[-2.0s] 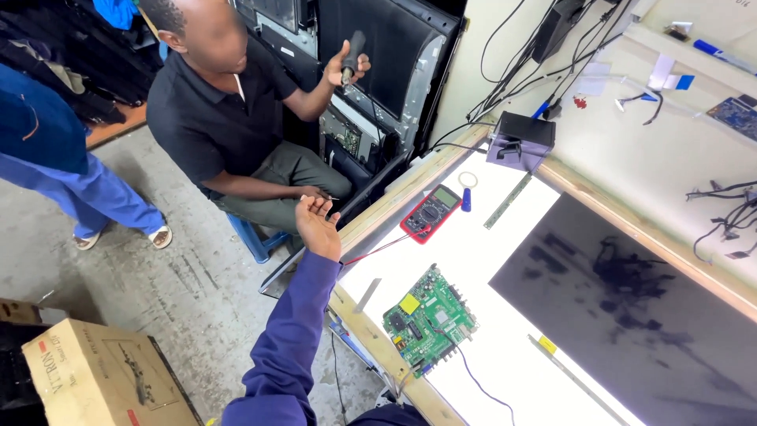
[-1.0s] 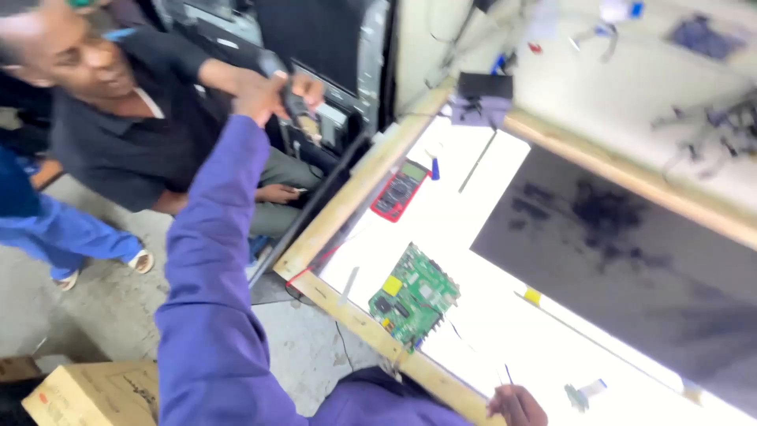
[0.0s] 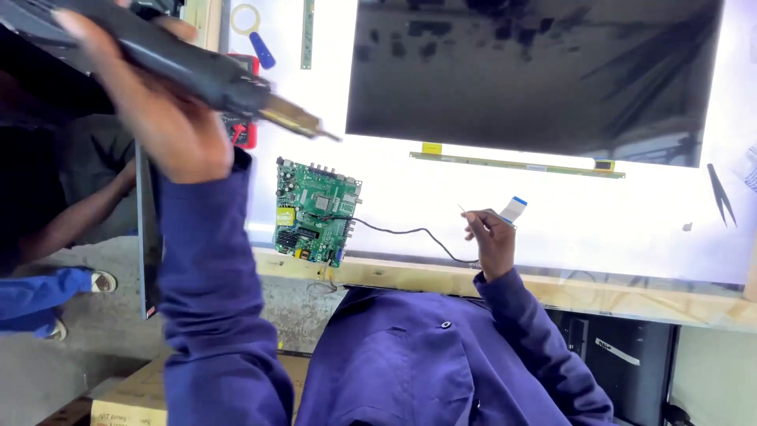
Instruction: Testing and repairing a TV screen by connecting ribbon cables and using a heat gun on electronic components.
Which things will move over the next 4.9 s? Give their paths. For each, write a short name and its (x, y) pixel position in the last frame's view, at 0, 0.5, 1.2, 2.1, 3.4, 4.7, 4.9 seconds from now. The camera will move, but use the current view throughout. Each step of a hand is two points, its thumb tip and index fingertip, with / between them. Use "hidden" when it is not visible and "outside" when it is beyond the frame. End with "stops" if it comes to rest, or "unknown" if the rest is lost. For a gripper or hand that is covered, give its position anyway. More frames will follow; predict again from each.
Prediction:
black heat gun: (160, 57) (358, 99) (371, 115) (383, 114) (384, 117) stops
thin metal wire: (462, 209) (453, 153) (449, 157) stops
left hand: (73, 36)/(137, 8) (384, 122)/(339, 93) (393, 134)/(350, 112) (402, 135)/(368, 110) (402, 136)/(365, 113) (402, 140)/(361, 116) (401, 140)/(360, 117)
right hand: (470, 215)/(463, 218) (461, 155)/(463, 154) (457, 159)/(457, 161) (451, 161)/(453, 164) stops

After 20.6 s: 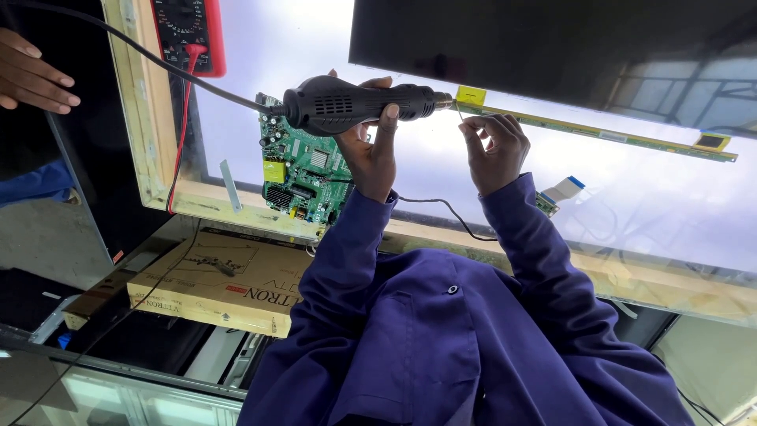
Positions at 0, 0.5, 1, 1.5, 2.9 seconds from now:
black heat gun: (362, 104) (356, 106) outside outside hidden
thin metal wire: (460, 114) (453, 117) (457, 122) (464, 126) (479, 152)
left hand: (391, 108)/(332, 76) (387, 109)/(324, 75) outside outside (412, 192)/(410, 184)
right hand: (465, 122)/(465, 129) (462, 126)/(462, 128) (470, 133)/(469, 139) (475, 138)/(473, 144) (489, 161)/(488, 161)

